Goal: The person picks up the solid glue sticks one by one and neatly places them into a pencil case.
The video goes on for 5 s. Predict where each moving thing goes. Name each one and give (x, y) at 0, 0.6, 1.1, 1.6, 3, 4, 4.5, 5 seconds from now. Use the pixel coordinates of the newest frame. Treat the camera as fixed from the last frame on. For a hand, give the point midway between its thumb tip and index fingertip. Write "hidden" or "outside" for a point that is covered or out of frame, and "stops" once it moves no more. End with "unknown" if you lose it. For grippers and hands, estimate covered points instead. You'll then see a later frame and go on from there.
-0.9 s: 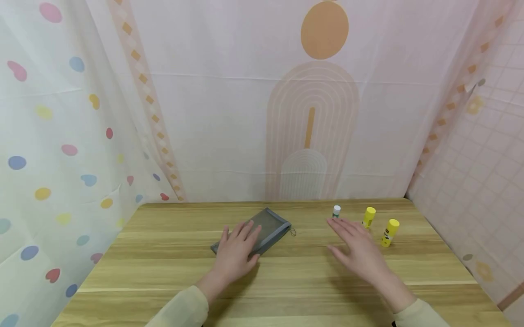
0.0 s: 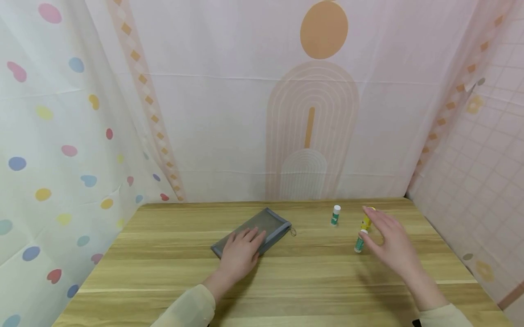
yellow glue stick: (390, 232) (390, 232) (390, 232) (390, 232) (390, 232) (397, 234) (400, 227) (385, 221)
right hand: (348, 221) (366, 219) (376, 217) (385, 218) (381, 222) (386, 225) (389, 219) (376, 214)

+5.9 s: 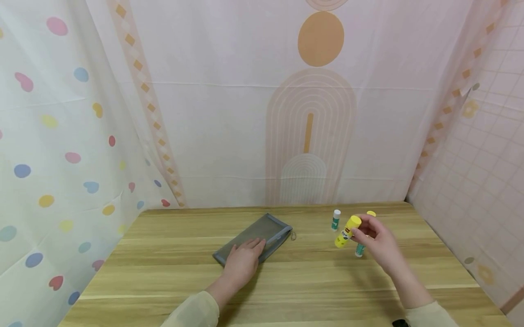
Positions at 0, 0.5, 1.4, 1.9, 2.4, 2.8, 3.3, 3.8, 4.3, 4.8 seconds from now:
yellow glue stick: (348, 232) (328, 233) (299, 241) (286, 247) (279, 251) (276, 248) (273, 246) (272, 246) (267, 241) (256, 229)
right hand: (338, 223) (318, 225) (290, 230) (278, 235) (273, 239) (270, 239) stops

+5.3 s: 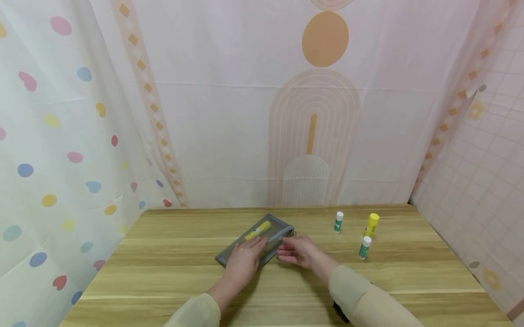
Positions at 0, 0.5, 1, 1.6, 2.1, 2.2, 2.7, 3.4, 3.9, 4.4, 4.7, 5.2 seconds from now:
right hand: (270, 240) (275, 231) (278, 228) (281, 224) (283, 224) (283, 224) (287, 223) (308, 220) (333, 214) (348, 210) (354, 211) (363, 210)

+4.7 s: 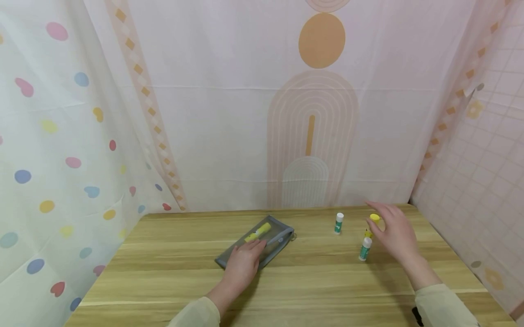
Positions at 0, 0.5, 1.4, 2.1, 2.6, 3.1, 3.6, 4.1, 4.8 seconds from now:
yellow glue stick: (372, 225) (372, 225) (372, 225) (372, 226) (372, 226) (377, 225) (380, 222) (377, 216) (369, 210)
right hand: (354, 211) (363, 211) (365, 215) (360, 218) (361, 218) (366, 217) (369, 212) (369, 206) (359, 201)

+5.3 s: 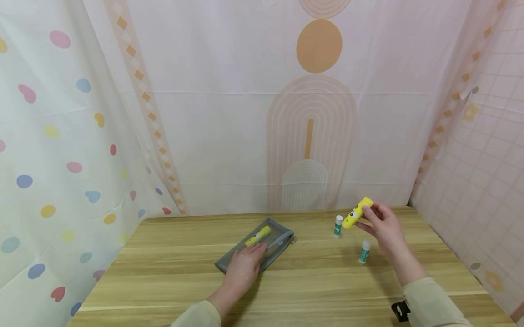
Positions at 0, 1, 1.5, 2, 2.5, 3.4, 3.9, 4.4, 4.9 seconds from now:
yellow glue stick: (357, 213) (336, 227) (322, 239) (311, 251) (302, 258) (290, 257) (284, 255) (277, 254) (277, 251)
right hand: (348, 205) (326, 218) (311, 228) (298, 237) (290, 244) (281, 246) (276, 244) (270, 244) (269, 241)

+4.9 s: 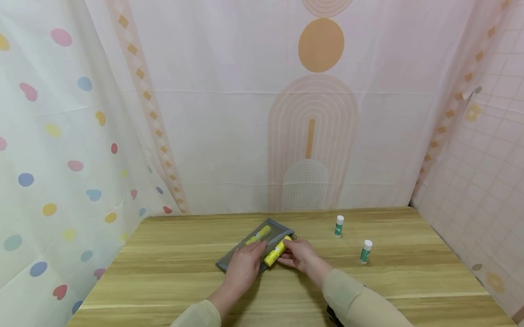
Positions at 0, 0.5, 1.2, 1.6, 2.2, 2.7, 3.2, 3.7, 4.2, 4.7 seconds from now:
yellow glue stick: (278, 251) (275, 251) (264, 238) stops
right hand: (270, 241) (269, 241) (268, 241) (270, 242) (274, 241) (278, 239) (285, 235) (294, 230) (296, 231) (310, 237)

